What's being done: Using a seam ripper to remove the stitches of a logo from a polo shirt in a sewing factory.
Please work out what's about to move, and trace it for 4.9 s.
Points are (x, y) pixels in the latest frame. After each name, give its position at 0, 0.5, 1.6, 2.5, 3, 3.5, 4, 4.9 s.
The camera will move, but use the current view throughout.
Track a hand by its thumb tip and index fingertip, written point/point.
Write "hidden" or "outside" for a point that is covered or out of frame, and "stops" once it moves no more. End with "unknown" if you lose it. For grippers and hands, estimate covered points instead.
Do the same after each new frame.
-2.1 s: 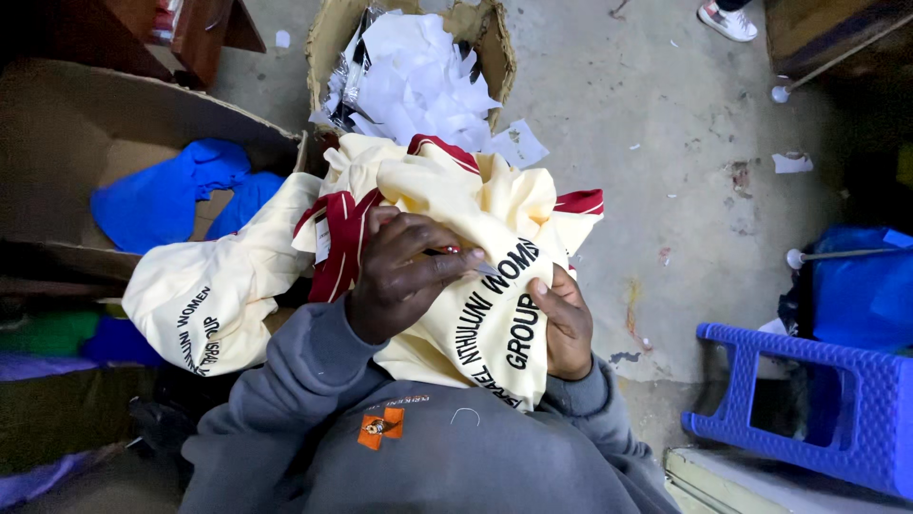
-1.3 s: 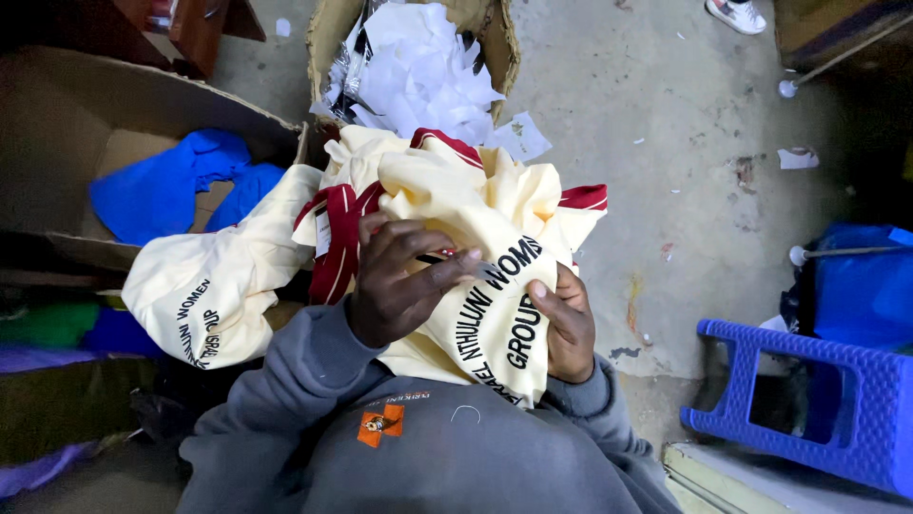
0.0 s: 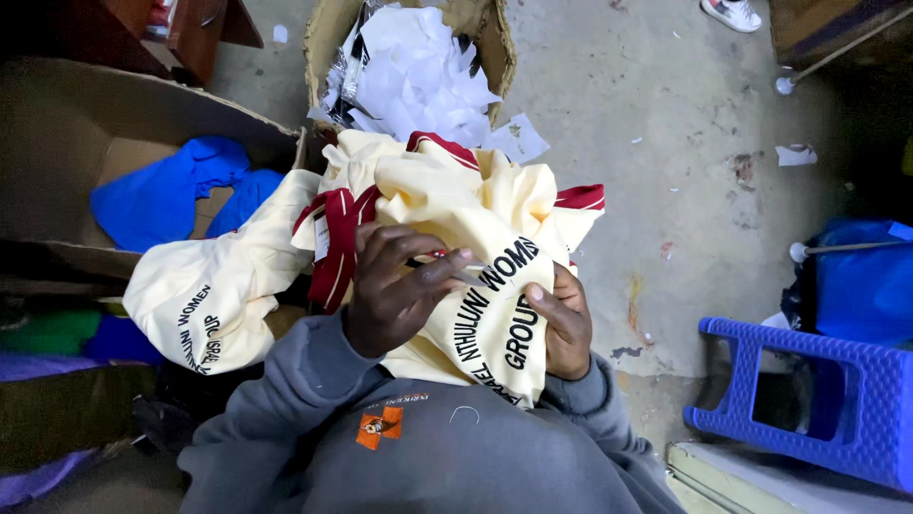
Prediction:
small red-handled thread snips: (454, 264) (428, 229) (416, 172) (484, 317) stops
cream polo shirt with red trim: (464, 263) (452, 272) (432, 261) (457, 248) stops
left hand: (459, 283)/(467, 254) (458, 250)/(443, 211) (424, 165)/(429, 151) (494, 333)/(507, 300) (496, 332)/(510, 298) (494, 332)/(510, 300) (493, 330)/(514, 304) (482, 321)/(511, 304)
right hand: (528, 290)/(518, 269) (477, 306)/(497, 332) (476, 257)/(470, 264) (528, 255)/(523, 284) (530, 256)/(526, 286) (526, 256)/(526, 288) (525, 259)/(525, 289) (528, 263)/(524, 296)

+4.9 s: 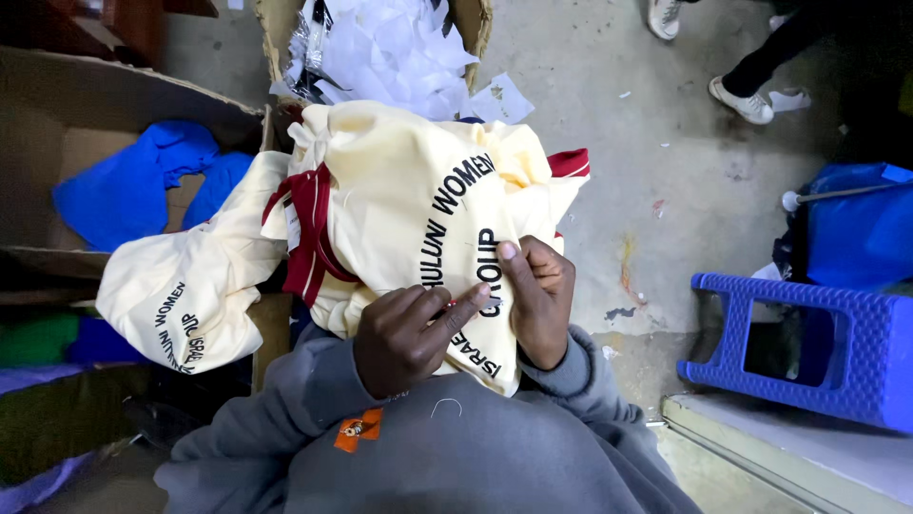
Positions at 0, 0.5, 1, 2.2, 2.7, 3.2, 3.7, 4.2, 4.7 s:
small red-handled thread snips: (459, 303) (447, 289) (448, 289) (445, 282) (442, 273) stops
left hand: (459, 309)/(487, 289) (463, 298)/(470, 260) (459, 298)/(467, 263) (457, 292)/(470, 267) (447, 286)/(458, 252) (448, 288)/(461, 250) stops
right hand: (505, 243)/(503, 278) (511, 248)/(491, 277) (514, 251)/(496, 280) (510, 255)/(491, 279) (509, 255)/(482, 269) stops

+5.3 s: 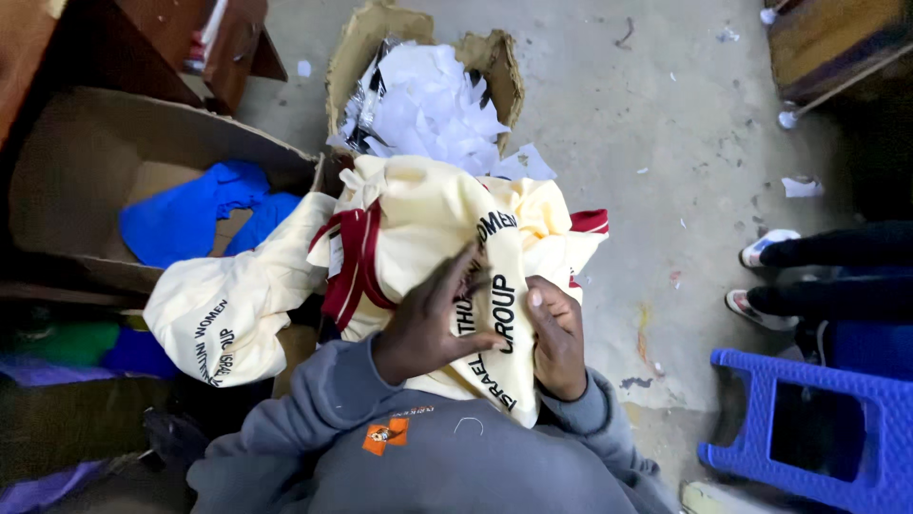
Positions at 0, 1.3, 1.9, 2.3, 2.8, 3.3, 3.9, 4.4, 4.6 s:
small red-handled thread snips: (468, 277) hidden (72, 284) (88, 231) (115, 143) (402, 171) (269, 157) (544, 213) (501, 147)
cream polo shirt with red trim: (442, 271) (83, 258) (75, 396) (124, 380) stops
cream polo shirt with red trim: hidden (472, 253) (472, 253) (472, 253) (452, 245) (447, 282) (431, 269) (451, 303) (467, 278)
left hand: (509, 343)/(478, 245) (326, 220)/(307, 230) (81, 299)/(70, 309) (277, 273)/(247, 260) (163, 144)/(148, 158) (458, 186)/(447, 184) (412, 154)/(354, 163) (566, 237)/(555, 215) (521, 180)/(512, 146)
right hand: (536, 291)/(509, 294) (476, 266)/(474, 236) (481, 270)/(477, 240) (482, 266)/(480, 235) (467, 294)/(457, 274) (471, 269)/(489, 245) (594, 253)/(587, 224) (471, 325)/(515, 298) (489, 290)/(497, 232)

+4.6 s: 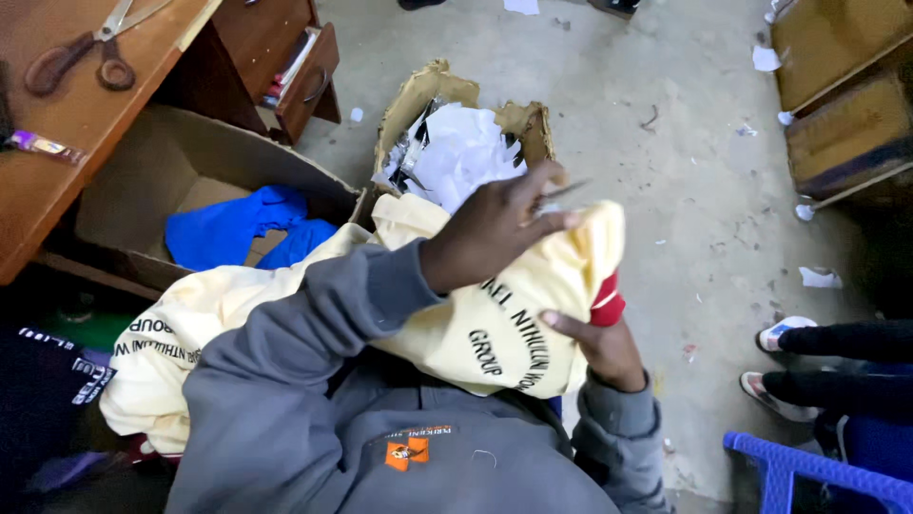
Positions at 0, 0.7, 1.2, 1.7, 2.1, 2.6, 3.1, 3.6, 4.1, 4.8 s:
small red-handled thread snips: (553, 196) (451, 299) (457, 290) (502, 281) (506, 280) (499, 272) (478, 289) (517, 321) stops
cream polo shirt with red trim: (499, 314) (527, 312) (520, 314) (520, 311) (518, 311) (516, 309) (491, 311) (489, 303) stops
left hand: (569, 224)/(562, 196) (487, 307)/(477, 300) (493, 295)/(482, 274) (505, 293)/(511, 258) (505, 290)/(510, 261) (501, 284)/(497, 251) (504, 315)/(486, 272) (519, 337)/(528, 303) stops
right hand: (526, 323)/(536, 272) (663, 325)/(680, 320) (541, 285)/(538, 282) (541, 268)/(534, 271) (539, 267)/(533, 271) (576, 263)/(566, 265) (546, 301)/(544, 311) (548, 290)/(536, 296) (549, 290)/(544, 294) (549, 290)/(545, 294)

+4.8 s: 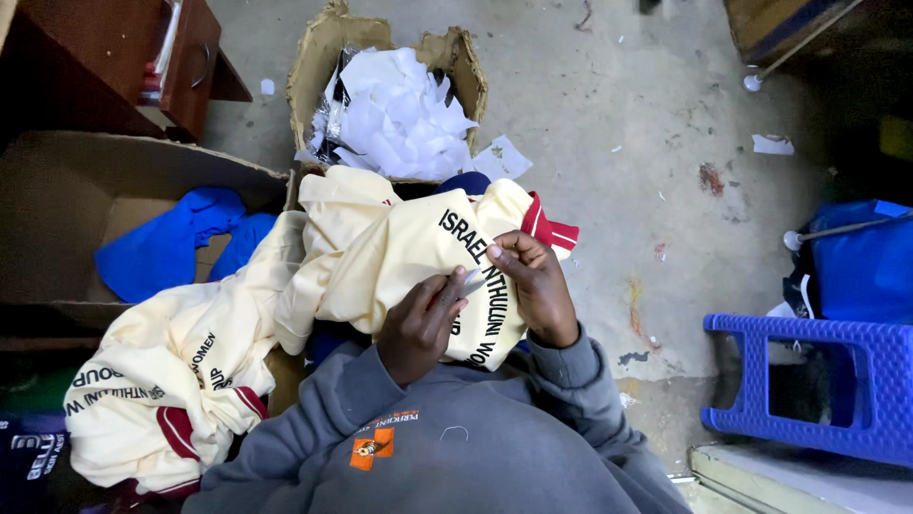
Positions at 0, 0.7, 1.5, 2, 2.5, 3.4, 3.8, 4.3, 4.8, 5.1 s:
small red-handled thread snips: (462, 284) (465, 285) (459, 283) (459, 283) (423, 269) (448, 288) (451, 303) stops
left hand: (468, 299)/(467, 268) (462, 298)/(466, 271) (457, 292)/(464, 268) (458, 294)/(464, 269) (426, 281)/(419, 251) (450, 300)/(454, 276) (446, 311)/(456, 292) (463, 307)/(462, 278) stops
right hand: (486, 245)/(483, 250) (481, 250)/(478, 255) (481, 253)/(481, 258) (486, 255)/(483, 258) (534, 274)/(547, 269) (516, 275)/(529, 276) (504, 266)/(505, 265) (494, 262)/(494, 260) (492, 268)/(496, 269) (492, 270)/(496, 270)

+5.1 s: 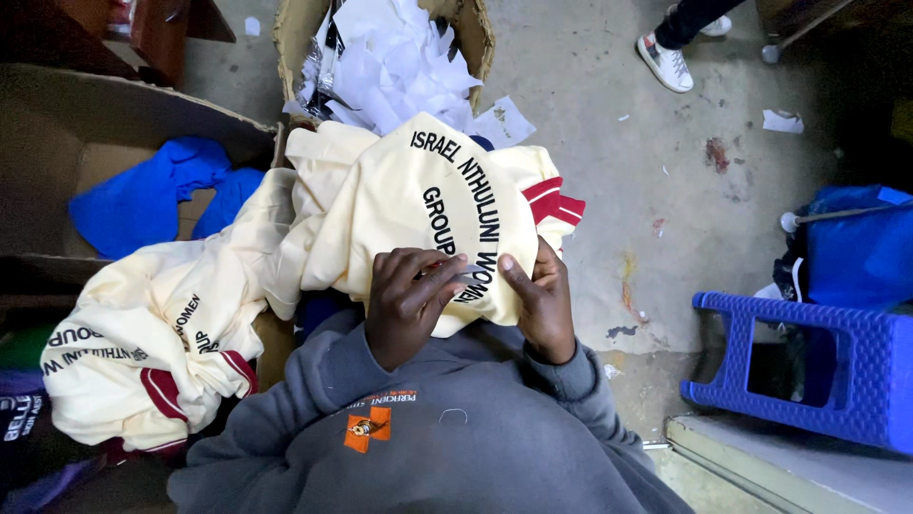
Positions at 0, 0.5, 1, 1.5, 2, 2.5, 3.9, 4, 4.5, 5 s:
left hand: (463, 285)/(467, 256) (463, 286)/(465, 258) (461, 284)/(464, 257) (460, 286)/(463, 258) (459, 279)/(461, 261) (458, 276)/(462, 262) (467, 273)/(469, 257) (466, 275)/(468, 265) (461, 263)/(459, 238) (460, 263)/(460, 245)
right hand: (500, 245)/(504, 245) (501, 245)/(504, 245) (499, 246)/(502, 244) (496, 246)/(500, 243) (491, 249)/(493, 244) (489, 250)/(489, 243) (495, 258)/(488, 262) (496, 256)/(489, 260) (487, 260)/(487, 260) (482, 264)/(482, 264)

